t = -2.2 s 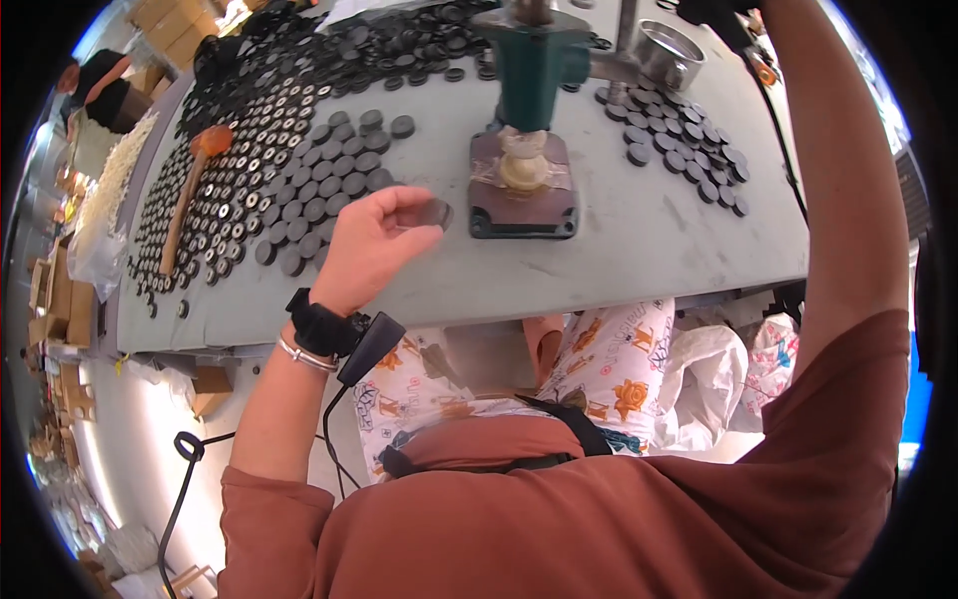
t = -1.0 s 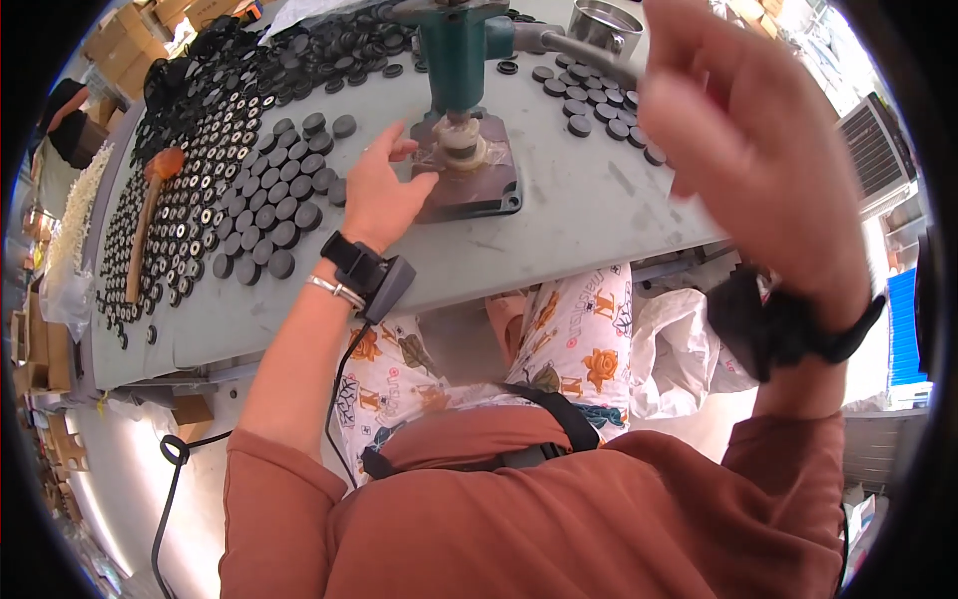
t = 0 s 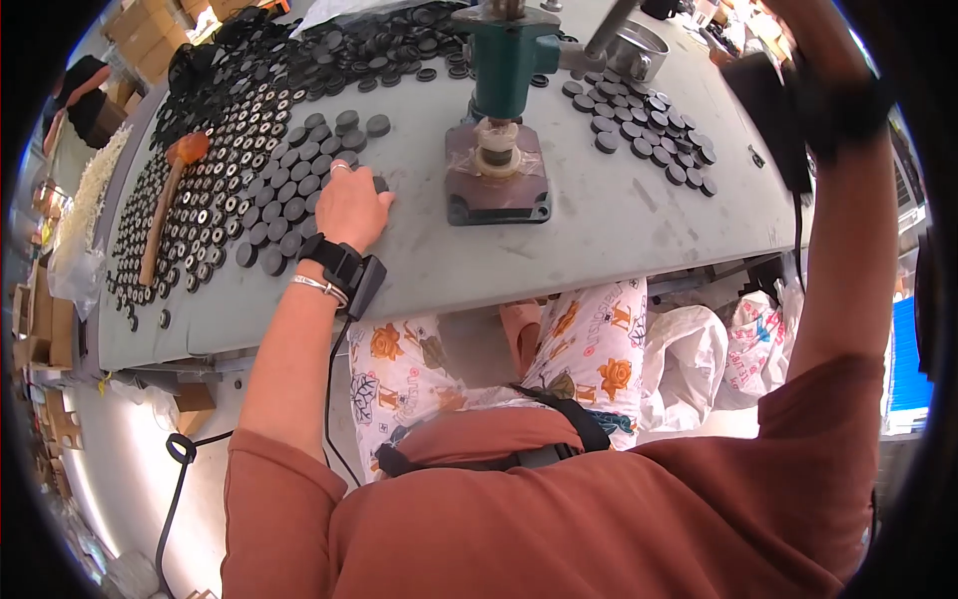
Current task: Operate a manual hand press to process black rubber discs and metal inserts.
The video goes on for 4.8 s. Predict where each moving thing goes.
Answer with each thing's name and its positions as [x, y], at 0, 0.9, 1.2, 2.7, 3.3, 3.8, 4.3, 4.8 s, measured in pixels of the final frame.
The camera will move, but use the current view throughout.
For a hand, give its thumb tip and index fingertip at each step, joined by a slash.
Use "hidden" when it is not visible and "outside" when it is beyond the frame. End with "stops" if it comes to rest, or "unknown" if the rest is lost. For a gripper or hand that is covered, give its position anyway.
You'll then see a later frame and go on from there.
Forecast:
metal press lever with red knob: hidden hidden [624, 64] [576, 24] stops
black rubber disc: [497, 153] [497, 153] [497, 153] [497, 153] [501, 154] [529, 170] [512, 211] [492, 222]
black rubber disc: [379, 186] [483, 156] stops
left hand: [383, 200]/[363, 184] [495, 168]/[471, 134] [476, 185]/[432, 129] [446, 247]/[437, 198] [441, 259]/[433, 203] [444, 256]/[435, 203] [492, 227]/[486, 196] [485, 208]/[502, 201]

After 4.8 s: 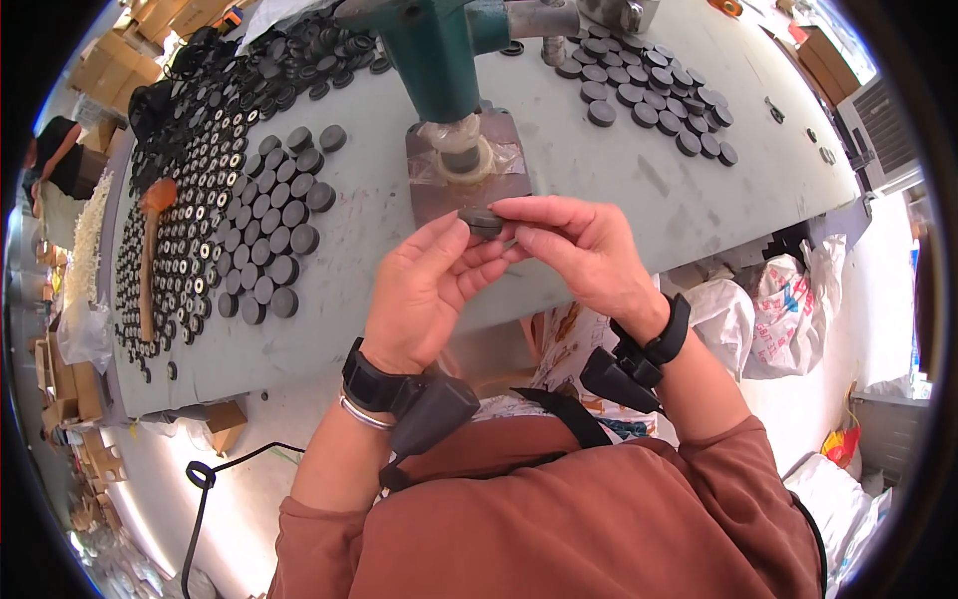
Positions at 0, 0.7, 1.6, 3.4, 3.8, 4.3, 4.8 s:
black rubber disc: [481, 223] [463, 243] [473, 266] hidden hidden hidden hidden
left hand: [456, 228]/[480, 212] [469, 274]/[445, 216] [453, 262]/[465, 244] [460, 288]/[463, 282] [464, 290]/[469, 284] [465, 292]/[469, 284] [461, 297]/[471, 289]
right hand: [521, 236]/[496, 211] [477, 257]/[467, 232] [493, 284]/[473, 246] [462, 313]/[461, 289] [467, 319]/[454, 277] [481, 320]/[465, 287] [480, 322]/[468, 295]

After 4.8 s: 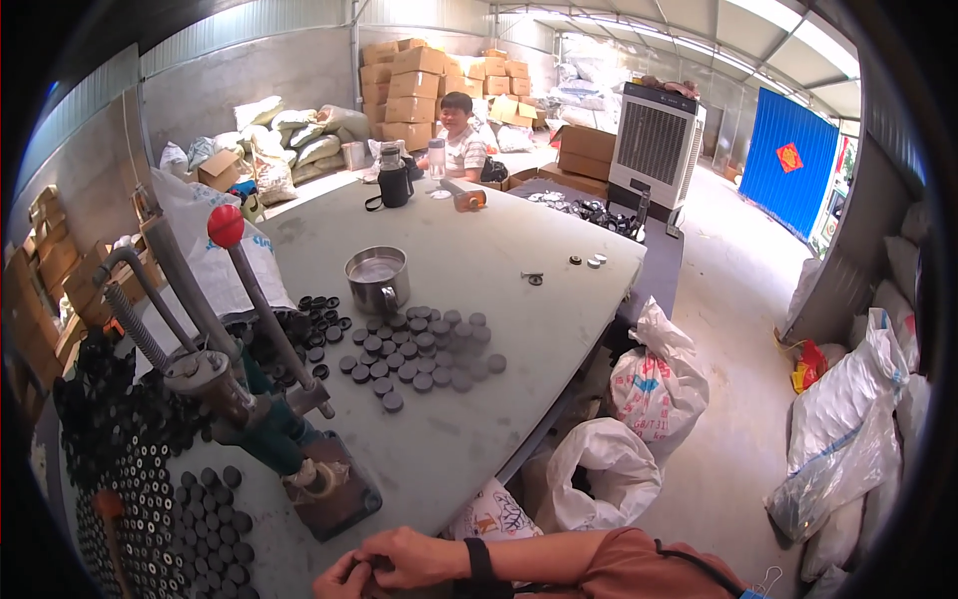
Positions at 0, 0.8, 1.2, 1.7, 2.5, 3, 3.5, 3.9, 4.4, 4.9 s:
black rubber disc: hidden hidden [337, 580] [332, 576] [335, 582] [332, 578] [377, 463] [358, 467] [327, 472] [327, 472]
black rubber disc: [316, 484] [316, 484] [316, 484] [316, 484] [316, 484] [316, 484] [316, 484] [316, 484] [349, 487] [402, 430]
left hand: [363, 562]/[369, 555] [370, 552]/[367, 541] [373, 569]/[361, 540] [375, 564]/[358, 536] [381, 561]/[362, 544] [376, 563]/[356, 544] [367, 563]/[341, 541] [278, 546]/[264, 538] [278, 535]/[268, 528] [263, 539]/[245, 531]
right hand: [382, 573]/[366, 559] [371, 562]/[363, 549] [381, 564]/[363, 542] [376, 555]/[361, 541] [374, 558]/[365, 543] [373, 563]/[367, 550] [396, 453]/[394, 430] [335, 484]/[334, 453] [362, 500]/[350, 469] [419, 435]/[424, 412]

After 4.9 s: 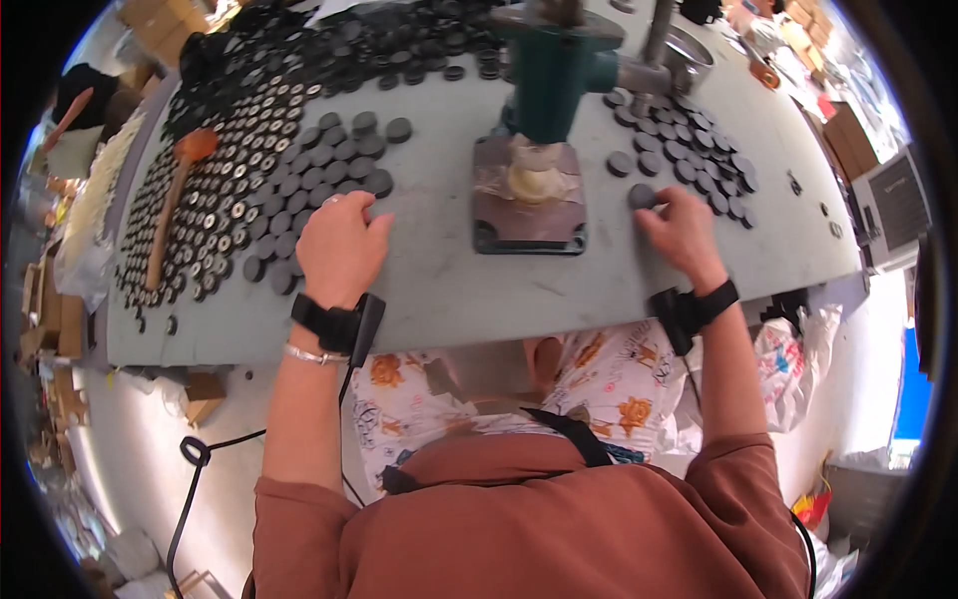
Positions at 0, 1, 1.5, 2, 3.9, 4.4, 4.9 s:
metal press lever with red knob: [660, 30] [656, 4] [625, 22] [834, 96] [594, 20] [649, 19] [678, 189]
black rubber disc: [642, 196] [658, 183] stops
black rubber disc: [379, 183] [436, 184] [515, 169] [558, 173] stops
black rubber disc: [398, 130] [398, 130] [398, 130] [398, 130] [496, 171] [510, 151] [563, 172]
left hand: [385, 219]/[366, 202] [436, 199]/[421, 166] [518, 185]/[493, 136] [518, 198]/[471, 126] [503, 195]/[488, 164] [526, 178]/[489, 150] [434, 231]/[414, 202]

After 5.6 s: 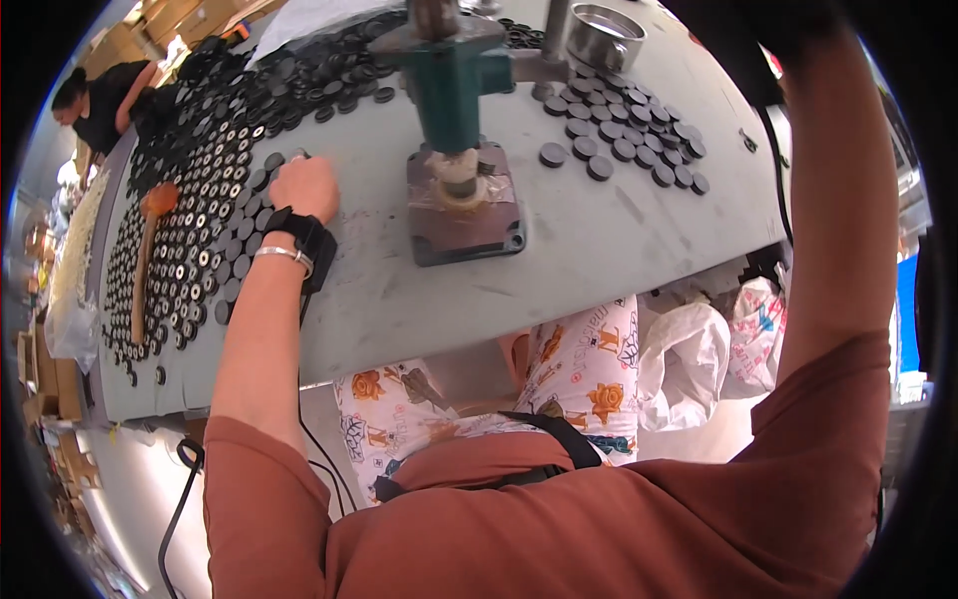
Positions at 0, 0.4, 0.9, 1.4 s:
metal press lever with red knob: [575, 81] [562, 37] [554, 43] [628, 145]
black rubber disc: [366, 181] [389, 180] [448, 187] [451, 186]
left hand: [330, 183]/[318, 174] [382, 197]/[370, 172] [465, 196]/[433, 151] [458, 215]/[411, 156]

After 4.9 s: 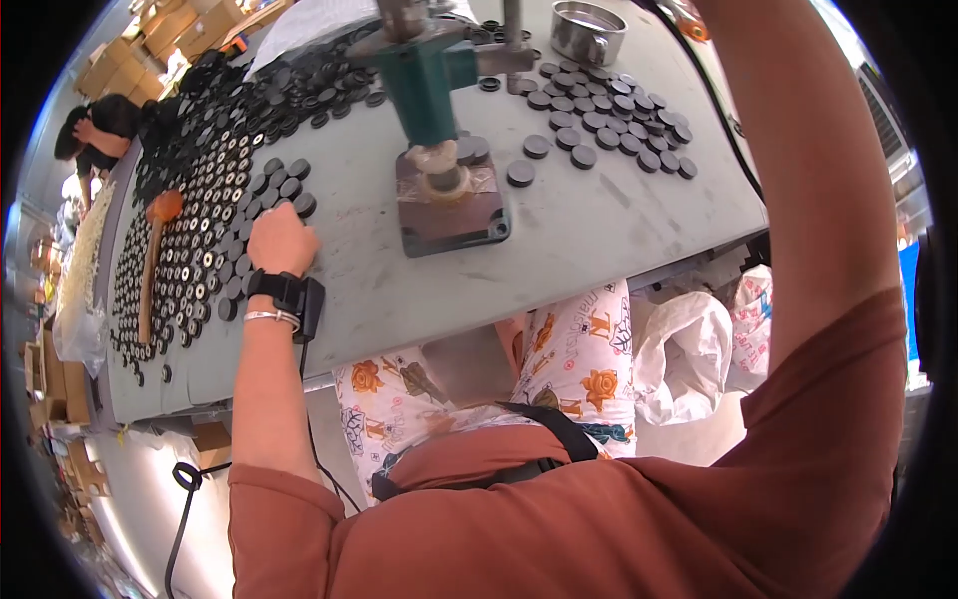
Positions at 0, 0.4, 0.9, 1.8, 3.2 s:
black rubber disc: [443, 178] [443, 178] [443, 178] [487, 151] [500, 204]
black rubber disc: [332, 232] [345, 227] [369, 224] stops
left hand: [308, 229]/[291, 219] [348, 233]/[331, 217] [399, 256]/[393, 248] [479, 208]/[477, 202] [497, 231]/[485, 173]
right hand: outside outside [498, 152]/[475, 125] [488, 177]/[486, 143] [505, 225]/[500, 188]

